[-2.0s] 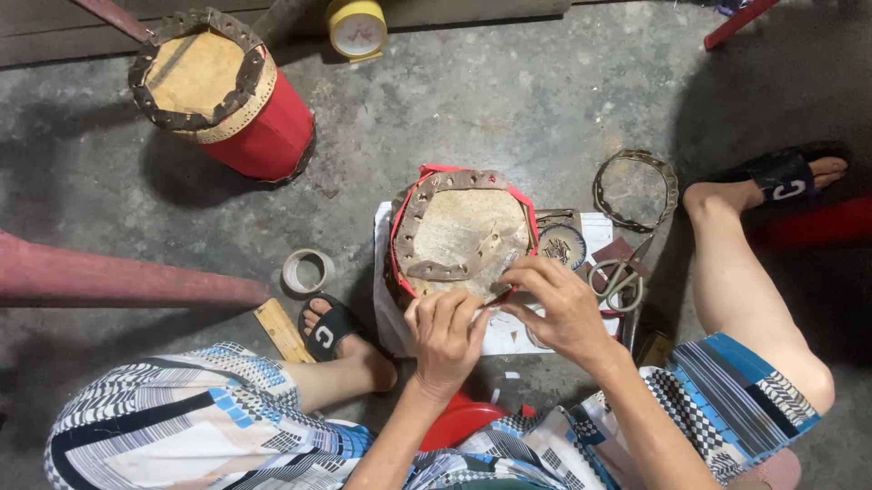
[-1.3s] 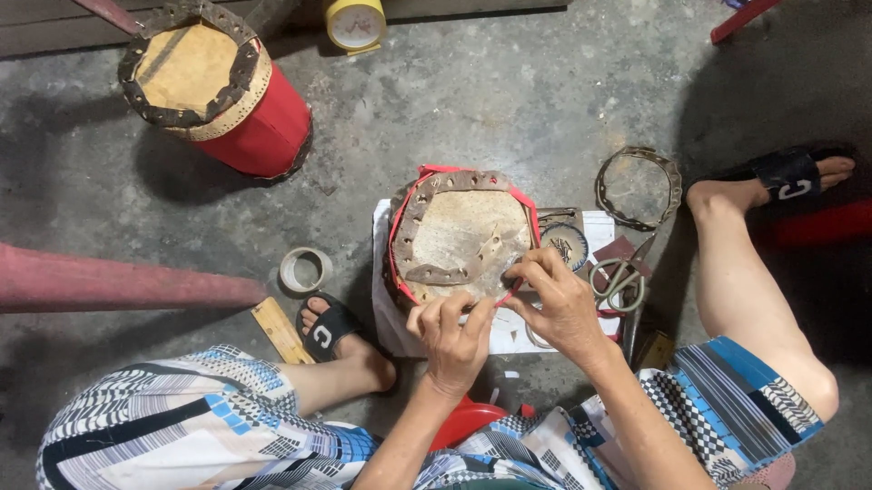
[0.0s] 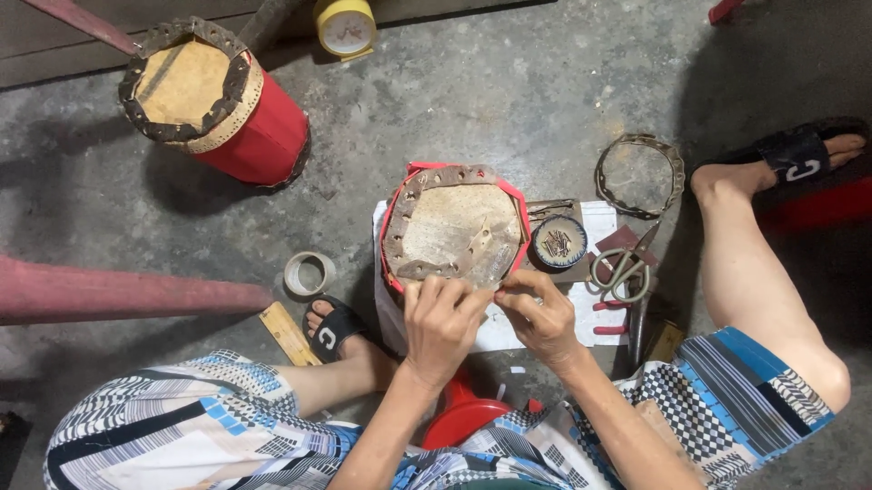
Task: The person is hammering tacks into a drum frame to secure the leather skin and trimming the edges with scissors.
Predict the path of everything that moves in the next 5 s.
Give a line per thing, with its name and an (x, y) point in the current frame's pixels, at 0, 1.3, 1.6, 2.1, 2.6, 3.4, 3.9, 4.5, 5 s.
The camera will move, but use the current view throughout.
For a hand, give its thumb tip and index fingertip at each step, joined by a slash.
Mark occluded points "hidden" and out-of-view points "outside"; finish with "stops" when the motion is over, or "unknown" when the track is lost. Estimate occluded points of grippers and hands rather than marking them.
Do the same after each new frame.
left hand: (485, 290)/(488, 293) (488, 301)/(477, 294) (487, 302)/(480, 302) (470, 305)/(481, 300) (388, 293)/(387, 274) (398, 268)/(404, 258) (391, 294)/(380, 275) (426, 284)/(418, 278) (424, 285)/(417, 281)
right hand: (497, 290)/(496, 299) (492, 294)/(494, 299) (489, 290)/(498, 287) (485, 299)/(499, 286) (532, 268)/(533, 258) (503, 241)/(495, 241) (520, 254)/(509, 252) (489, 264)/(486, 271) (519, 256)/(509, 244)

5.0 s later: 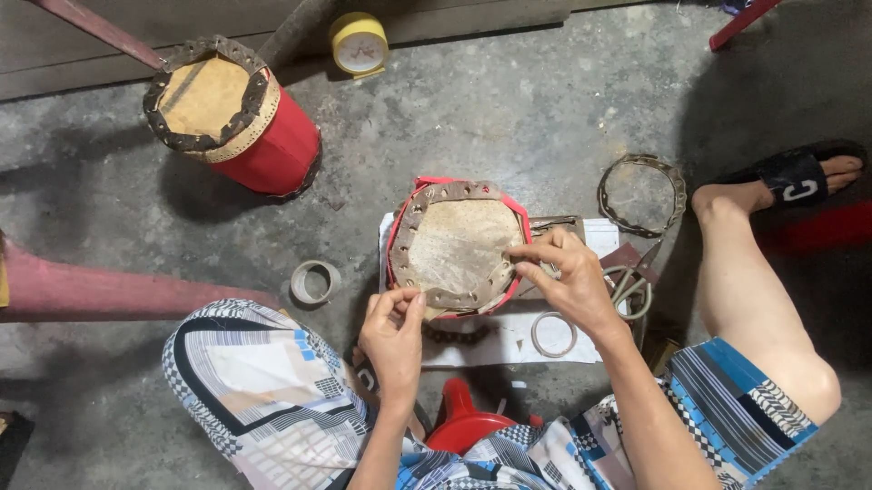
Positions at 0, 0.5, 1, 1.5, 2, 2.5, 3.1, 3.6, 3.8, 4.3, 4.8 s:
small metal tack: hidden hidden hidden hidden hidden hidden hidden hidden (565, 244) (562, 244) (540, 259)
left hand: (426, 297)/(420, 293) (425, 298)/(420, 295) (421, 305)/(419, 294) (405, 299)/(407, 290) (378, 296)/(382, 285) (468, 300)/(474, 287) (482, 295)/(487, 274) (492, 296)/(498, 272) (495, 294)/(500, 272) (492, 293)/(498, 288) (506, 290)/(501, 288)
right hand: (518, 270)/(510, 258) (501, 288)/(499, 269) (499, 293)/(497, 269) (586, 239)/(584, 233) (560, 258)/(571, 257) (561, 256)/(571, 259) (558, 253)/(564, 264) (570, 244)/(570, 251) (568, 241)/(569, 246) (578, 240)/(570, 235) (543, 261)/(549, 254)

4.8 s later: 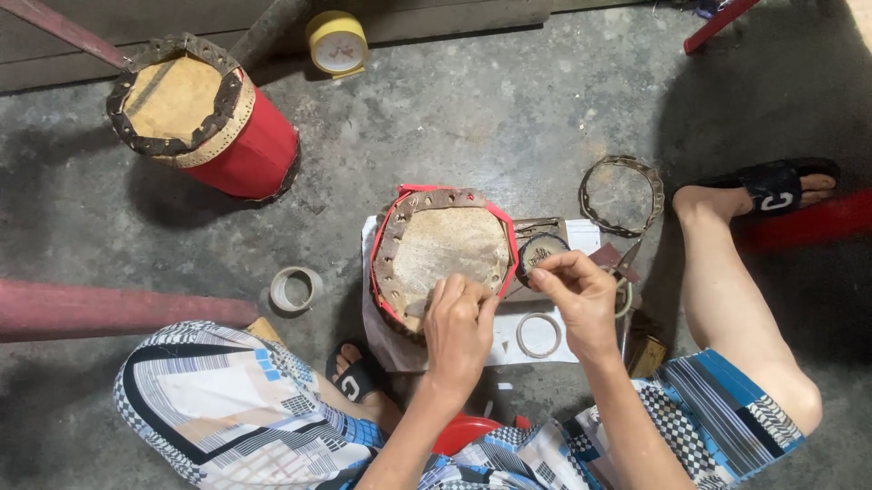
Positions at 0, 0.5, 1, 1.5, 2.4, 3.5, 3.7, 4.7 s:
small metal tack: (530, 271) (524, 274) (523, 275) (514, 281) (497, 286) (494, 287) (490, 290) (492, 280)
left hand: (496, 302)/(490, 301) (472, 303)/(487, 297) (472, 311)/(489, 294) (477, 309)/(487, 289) (485, 307)/(487, 289) (485, 305)/(486, 292) (484, 305)/(489, 292) (488, 296)/(488, 292)
right hand: (533, 273)/(539, 266) (529, 279)/(530, 274) (529, 279)/(531, 274) (521, 283)/(519, 282) (503, 284)/(501, 285) (504, 286)/(500, 288) (502, 280)/(493, 288) (497, 289)/(491, 286)

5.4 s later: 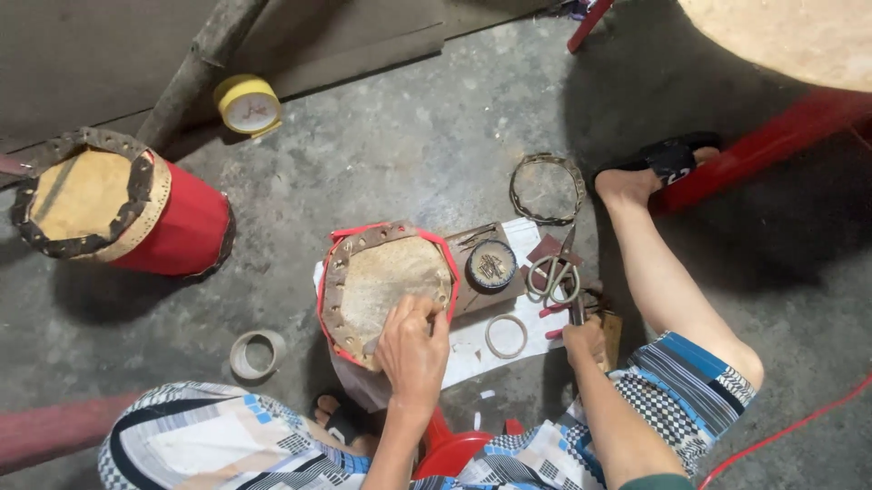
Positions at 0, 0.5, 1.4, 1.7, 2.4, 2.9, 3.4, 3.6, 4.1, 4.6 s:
claw hammer with black handle: (579, 316) (582, 323) (545, 348) (526, 342) (529, 341) (528, 344) (530, 347) (536, 346) (542, 348) (539, 360)
right hand: (573, 328)/(584, 320) (575, 297)/(573, 303) (526, 355)/(527, 366) (506, 348)/(499, 330) (506, 342)/(500, 339) (511, 349)/(507, 350) (512, 353)/(506, 349) (522, 349)/(518, 352) (528, 352)/(523, 351) (516, 368)/(510, 335)

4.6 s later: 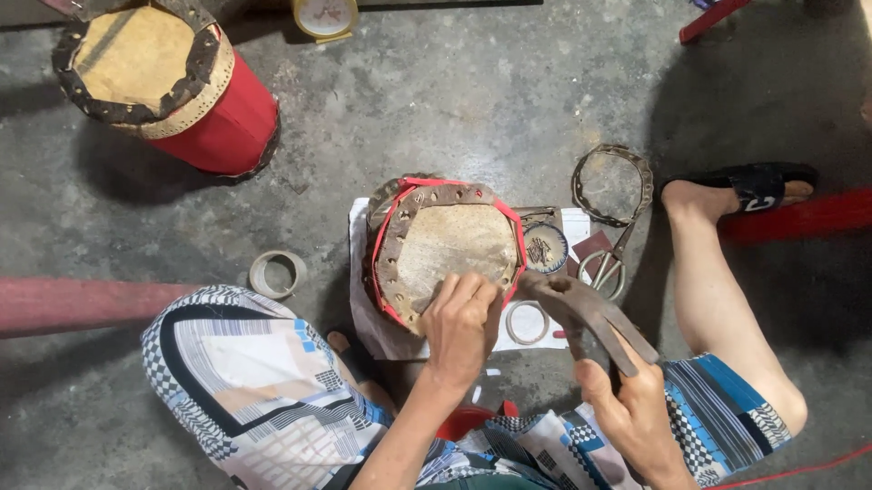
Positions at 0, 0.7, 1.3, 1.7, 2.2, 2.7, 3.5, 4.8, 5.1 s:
claw hammer with black handle: (597, 357) (608, 354) (604, 356) (603, 356) (589, 363) (570, 349) (577, 336) (585, 354) (590, 356)
left hand: (495, 287)/(500, 289) (483, 294)/(499, 288) (487, 305)/(504, 288) (492, 302)/(503, 289) (492, 302)/(503, 286) (490, 304)/(491, 311) (496, 307)/(502, 292) (497, 301)/(498, 299) (500, 297)/(503, 292)
right hand: (582, 361)/(575, 326) (598, 355)/(592, 316) (597, 353)/(582, 329) (593, 364)/(587, 328) (576, 376)/(569, 331) (559, 363)/(551, 327) (568, 348)/(571, 307) (578, 366)/(577, 329) (579, 370)/(572, 334)

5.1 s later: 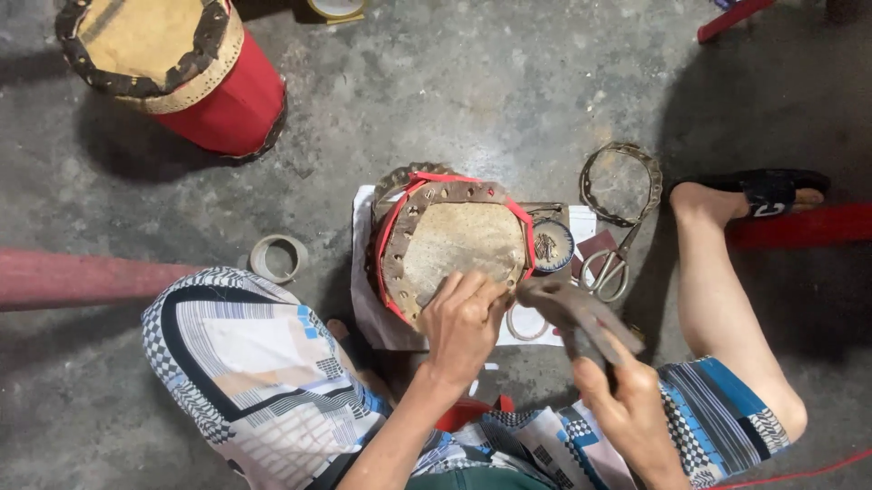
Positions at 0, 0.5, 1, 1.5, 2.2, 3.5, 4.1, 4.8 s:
claw hammer with black handle: (591, 353) (594, 345) (621, 351) (606, 350) (604, 349) (597, 357) (571, 349) (596, 360)
left hand: (503, 289)/(507, 284) (500, 287)/(507, 289) (494, 293)/(504, 283) (500, 291)/(508, 286) (484, 296)/(503, 289) (500, 290)/(504, 282) (483, 301)/(505, 280) (486, 298)/(505, 273)
right hand: (580, 366)/(574, 330) (590, 365)/(579, 348) (614, 362)/(608, 328) (595, 361)/(585, 353) (596, 364)/(585, 343) (589, 372)/(584, 336) (557, 357)/(559, 324) (585, 377)/(577, 361)

